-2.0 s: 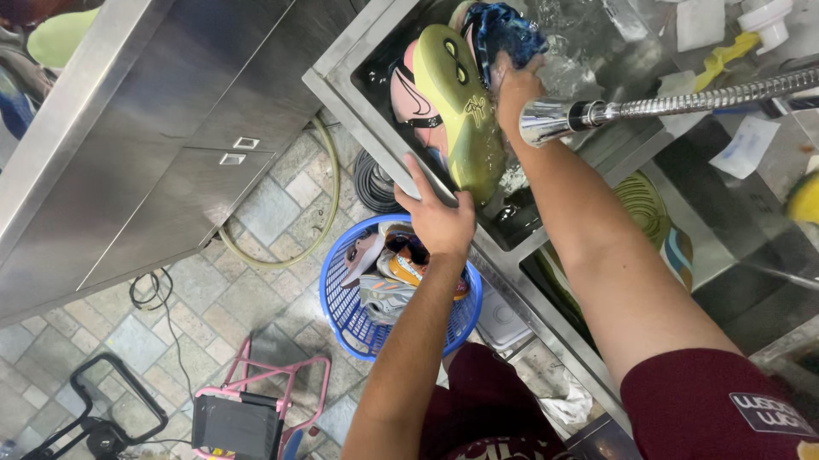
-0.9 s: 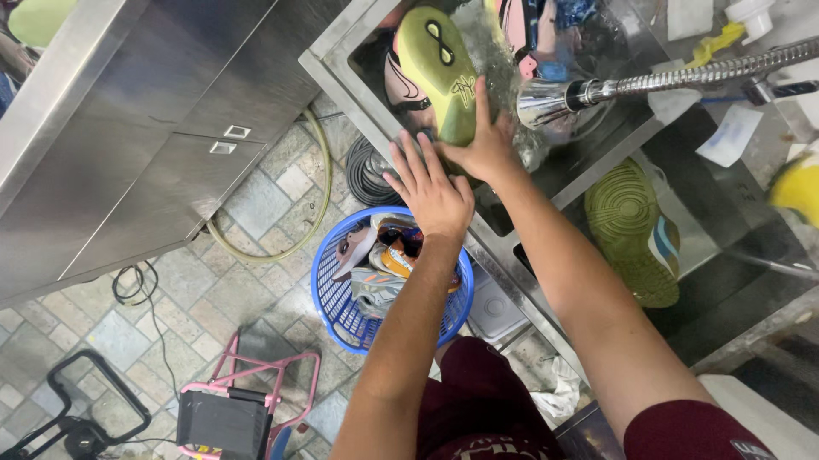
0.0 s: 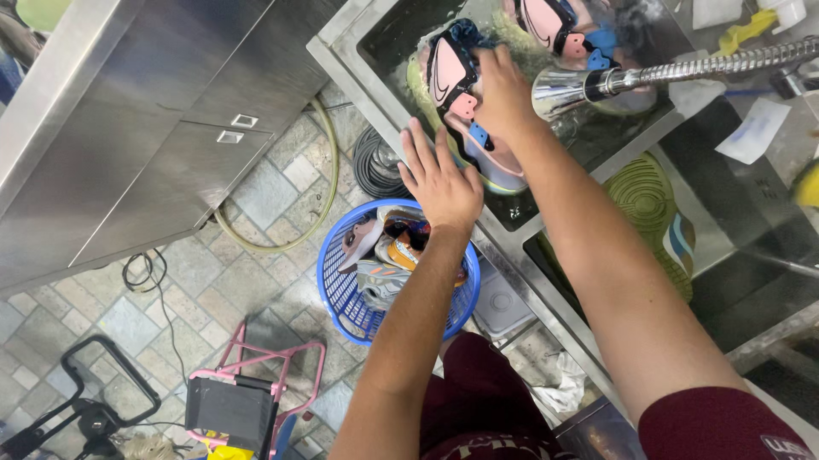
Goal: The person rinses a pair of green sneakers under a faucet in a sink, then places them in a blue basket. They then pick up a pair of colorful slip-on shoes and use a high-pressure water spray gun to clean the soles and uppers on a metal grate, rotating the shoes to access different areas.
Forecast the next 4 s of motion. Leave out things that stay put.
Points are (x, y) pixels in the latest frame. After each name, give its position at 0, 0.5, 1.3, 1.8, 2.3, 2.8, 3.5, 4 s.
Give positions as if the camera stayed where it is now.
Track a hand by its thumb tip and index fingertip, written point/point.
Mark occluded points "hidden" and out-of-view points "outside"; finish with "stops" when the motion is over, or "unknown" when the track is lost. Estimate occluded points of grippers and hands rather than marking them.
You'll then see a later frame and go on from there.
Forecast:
pink and blue sneaker with green sole: (466, 105) (463, 93) (481, 105) outside stops
olive green sneaker: (650, 222) (650, 222) (650, 222) (650, 222) (689, 259) (687, 237) hidden hidden
colorful shoe with red floral toe: (408, 254) (408, 254) (408, 254) (408, 254) (408, 254) (408, 254) (410, 225) (428, 275)
colorful shoe with blue floral toe: (407, 231) (407, 231) (407, 231) (407, 231) (407, 231) (407, 231) (407, 231) (388, 201)
left hand: (466, 170)/(439, 128) (466, 167)/(445, 119) (467, 174)/(444, 123) (461, 174)/(443, 125) (472, 183)/(455, 143) (437, 170)/(420, 131) (370, 226)/(366, 219) (377, 223)/(364, 212)
right hand: (481, 100)/(477, 50) (463, 164)/(485, 98) (489, 131)/(475, 103) (585, 164)/(587, 156) (643, 252)/(709, 255) (679, 258)/(698, 241) (397, 236)/(409, 208) (419, 284)/(432, 280)

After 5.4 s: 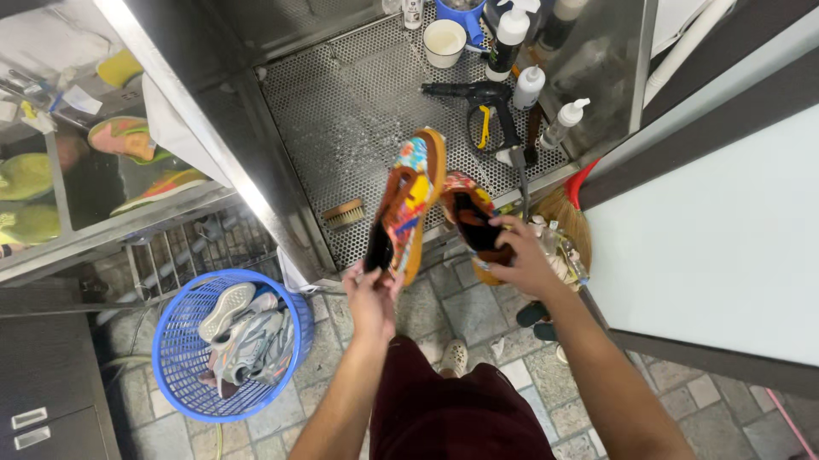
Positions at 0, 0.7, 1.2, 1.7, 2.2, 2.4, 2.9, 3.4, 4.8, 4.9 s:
colorful shoe with red floral toe: (475, 226) (411, 183) (387, 164) (374, 136) (375, 141) (375, 139) (367, 154) (368, 154) (387, 129) (392, 124)
colorful shoe with blue floral toe: (406, 208) (337, 121) (329, 122) stops
black high-pressure spray gun: (486, 105) (486, 105) (467, 122) (521, 144) (514, 163) (509, 156) (519, 158) (520, 155) (551, 177) (550, 184)
left hand: (378, 274)/(364, 266) (343, 170)/(328, 175) (402, 184)/(392, 179) (382, 160)/(385, 158) (384, 163)/(389, 165) (385, 163)/(392, 167) (352, 170)/(369, 174) (348, 172)/(365, 173) (390, 149)/(400, 153) (399, 146)/(408, 149)
right hand: (493, 269)/(502, 250) (489, 146)/(501, 125) (486, 154)/(483, 147) (534, 175)/(524, 184) (523, 192)/(526, 208) (515, 187)/(518, 201) (530, 190)/(523, 200) (532, 194)/(531, 201) (554, 215)/(555, 224) (555, 224)/(557, 235)

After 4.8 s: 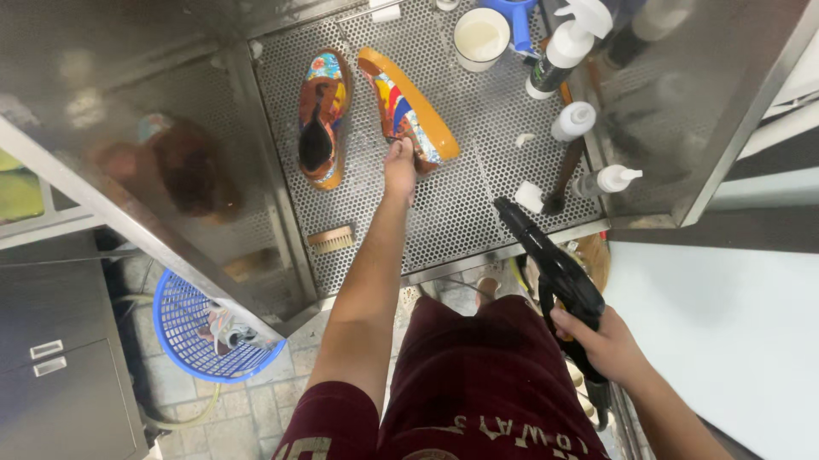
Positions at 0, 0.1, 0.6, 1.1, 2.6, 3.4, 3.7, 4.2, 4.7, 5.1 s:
black high-pressure spray gun: (563, 279) (560, 284) (542, 279) (538, 276) (536, 265) (531, 269) (551, 269) (560, 270) (548, 270) (551, 273)
left hand: (406, 137)/(418, 142) (416, 136)/(428, 140) (419, 137)/(430, 137) (418, 138)/(429, 135) (432, 179)/(424, 154) (429, 183)/(410, 154) (423, 161)/(422, 158) (414, 183)/(410, 149) (414, 184)/(410, 151) (413, 184)/(406, 145)
right hand: (556, 312)/(557, 315) (554, 320)/(556, 327) (531, 309)/(541, 317) (531, 311)/(541, 320) (525, 300)/(536, 312) (522, 307)/(529, 310) (541, 309)/(540, 305) (549, 312)/(553, 314) (539, 307)/(545, 309) (543, 314)/(542, 307)

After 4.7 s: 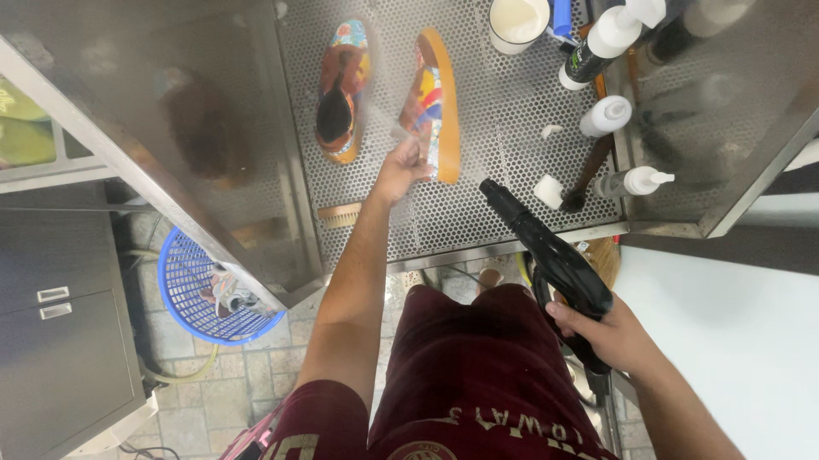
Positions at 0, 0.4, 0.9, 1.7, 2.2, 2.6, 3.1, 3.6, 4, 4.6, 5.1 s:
colorful shoe with red floral toe: (433, 106) (432, 105) (438, 131) (427, 128) (428, 126) (394, 141) (395, 137) (398, 138) (397, 136) (397, 145) (403, 149)
black high-pressure spray gun: (566, 271) (569, 274) (581, 268) (599, 283) (607, 280) (607, 278) (583, 272) (576, 263) (586, 258) (580, 258) (579, 254)
left hand: (432, 169)/(431, 135) (431, 169)/(428, 128) (443, 164)/(446, 131) (423, 163)/(419, 110) (429, 162)/(424, 111) (385, 176)/(395, 139) (400, 171)/(407, 129) (401, 173)/(407, 130) (407, 166)/(403, 134) (396, 172)/(400, 146) (399, 179)/(402, 145)
right hand: (553, 308)/(558, 311) (556, 315)/(555, 308) (565, 307)/(563, 306) (586, 317)/(584, 321) (591, 317)/(590, 322) (587, 317)/(585, 313) (566, 318)/(571, 318) (561, 304)/(565, 307) (570, 294)/(564, 295) (565, 295)/(570, 301) (563, 288)/(569, 294)

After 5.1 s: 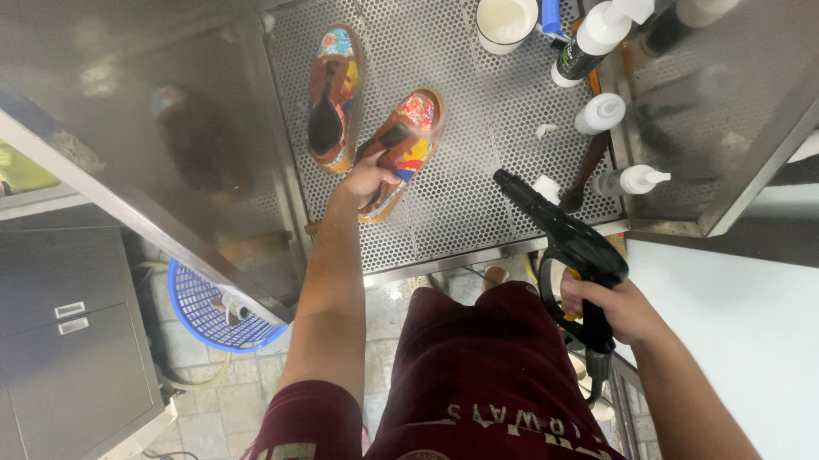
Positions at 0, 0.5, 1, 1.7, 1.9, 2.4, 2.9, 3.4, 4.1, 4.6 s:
colorful shoe with red floral toe: (401, 151) (400, 151) (400, 151) (389, 139) (393, 151) (394, 153) (387, 155) (391, 157) (389, 158) (384, 163)
black high-pressure spray gun: (580, 249) (586, 240) (583, 238) (577, 236) (579, 234) (583, 243) (591, 241) (577, 242) (570, 235) (574, 219)
left hand: (397, 181)/(400, 147) (398, 178)/(403, 152) (398, 182)/(402, 147) (394, 176)/(405, 142) (406, 191)/(420, 156) (404, 173)/(388, 164) (383, 164)/(376, 156) (387, 171)/(384, 163) (388, 172)/(383, 163) (385, 175)/(373, 162)
right hand: (565, 284)/(571, 291) (572, 278)/(577, 282) (573, 275)/(576, 279) (566, 271)/(564, 266) (570, 271)/(569, 268) (574, 281)/(581, 280) (583, 282)/(590, 279) (574, 285)/(576, 274) (558, 274)/(566, 266) (559, 246)/(560, 237)

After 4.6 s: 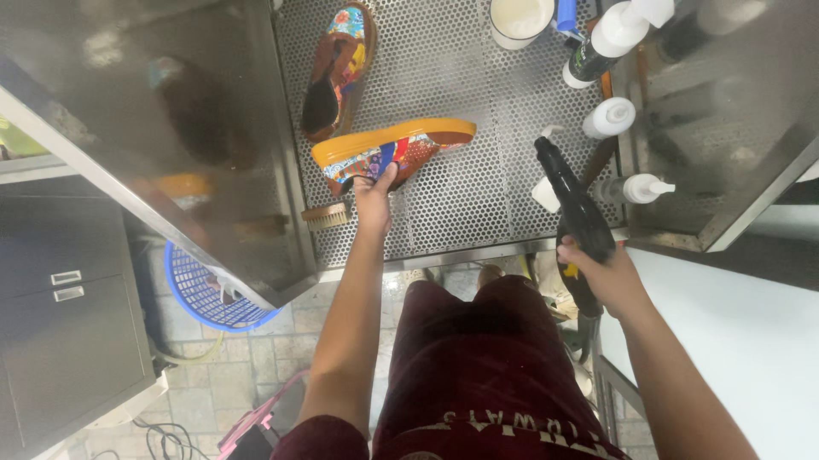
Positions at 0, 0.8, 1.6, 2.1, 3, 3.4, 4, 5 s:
colorful shoe with red floral toe: (392, 152) (373, 164) (387, 177) (384, 176) (388, 178) (412, 163) (453, 188) (449, 177)
black high-pressure spray gun: (582, 224) (552, 176) (571, 176) stops
left hand: (392, 165)/(380, 150) (375, 201)/(366, 181) (410, 218)/(403, 193) (404, 215)/(398, 192) (403, 213)/(397, 188) (366, 178)/(369, 174) (417, 212)/(422, 189) (414, 206)/(419, 182)
right hand: (564, 250)/(565, 240) (548, 184)/(576, 161) (450, 189)/(480, 136) (467, 189)/(478, 139) (460, 184)/(476, 133) (497, 171)/(506, 110) (525, 149)/(528, 117) (471, 192)/(546, 107)

